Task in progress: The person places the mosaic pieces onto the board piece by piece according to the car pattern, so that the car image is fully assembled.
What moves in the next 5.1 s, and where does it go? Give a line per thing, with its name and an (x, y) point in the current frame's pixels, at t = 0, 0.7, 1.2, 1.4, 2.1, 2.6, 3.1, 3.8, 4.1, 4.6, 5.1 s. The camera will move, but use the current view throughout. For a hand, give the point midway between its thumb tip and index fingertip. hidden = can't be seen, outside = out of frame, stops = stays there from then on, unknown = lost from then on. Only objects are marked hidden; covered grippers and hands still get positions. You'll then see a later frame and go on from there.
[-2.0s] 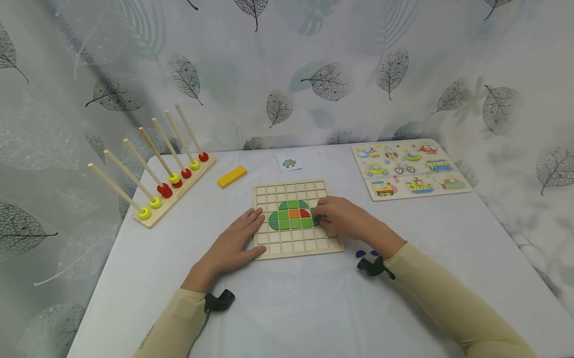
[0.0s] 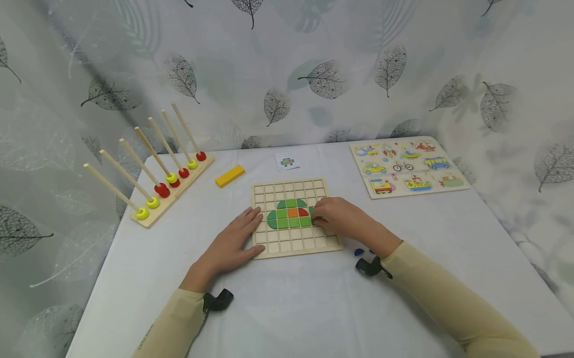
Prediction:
blue semicircle mosaic piece: hidden (356, 234) (356, 234) (356, 234) (356, 234) (355, 233) (346, 224) (320, 225) (311, 228) (305, 231) (306, 234)
right hand: (317, 225) (331, 213) (345, 215) (349, 217) (356, 232) (357, 237) (348, 228) (321, 230) (313, 233) (307, 236) (308, 235)

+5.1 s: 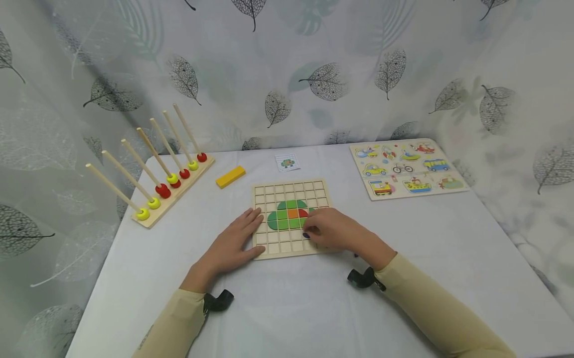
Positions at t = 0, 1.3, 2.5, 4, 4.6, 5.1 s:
blue semicircle mosaic piece: (359, 253) (359, 253) (358, 253) (319, 220) (312, 223) (308, 230)
right hand: (308, 236) (351, 235) (361, 256) (323, 225) (315, 226) (310, 233)

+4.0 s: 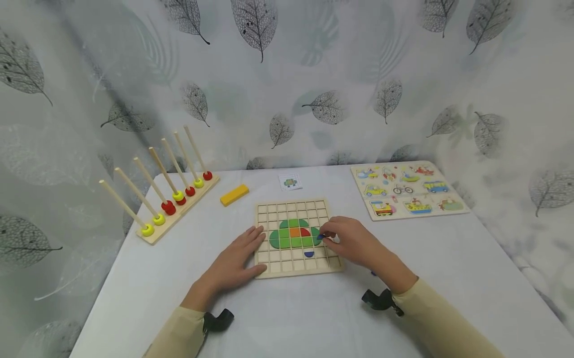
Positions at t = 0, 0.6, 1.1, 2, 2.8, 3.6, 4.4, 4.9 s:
blue semicircle mosaic piece: (320, 237) (313, 239) (309, 246) stops
blue semicircle mosaic piece: (384, 271) (384, 271) (384, 271) (384, 271) (384, 271) (385, 271) (381, 267) (376, 259)
blue semicircle mosaic piece: (376, 270) (376, 270) (376, 270) (376, 270) (376, 270) (376, 270) (373, 264) (367, 259)
right hand: (324, 241) (316, 242) (312, 249) (319, 245) (369, 246) (387, 274) (381, 272) (377, 262)

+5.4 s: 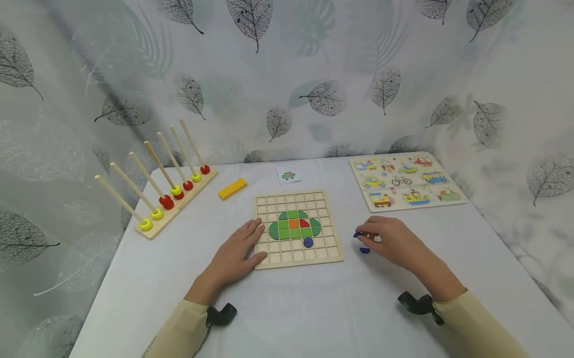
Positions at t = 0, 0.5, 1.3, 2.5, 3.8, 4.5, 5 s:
blue semicircle mosaic piece: (357, 235) (329, 229) (301, 230) (284, 241) stops
right hand: (360, 239) (332, 234) (301, 235) (285, 245) (341, 231) (370, 253) (366, 256)

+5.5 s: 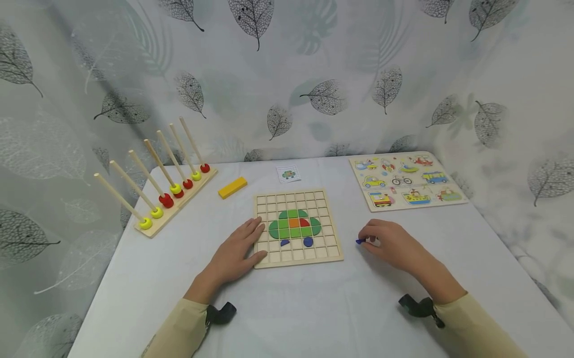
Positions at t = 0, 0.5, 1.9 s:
blue semicircle mosaic piece: (360, 241) (336, 233) (286, 245)
right hand: (364, 246) (339, 238) (288, 248)

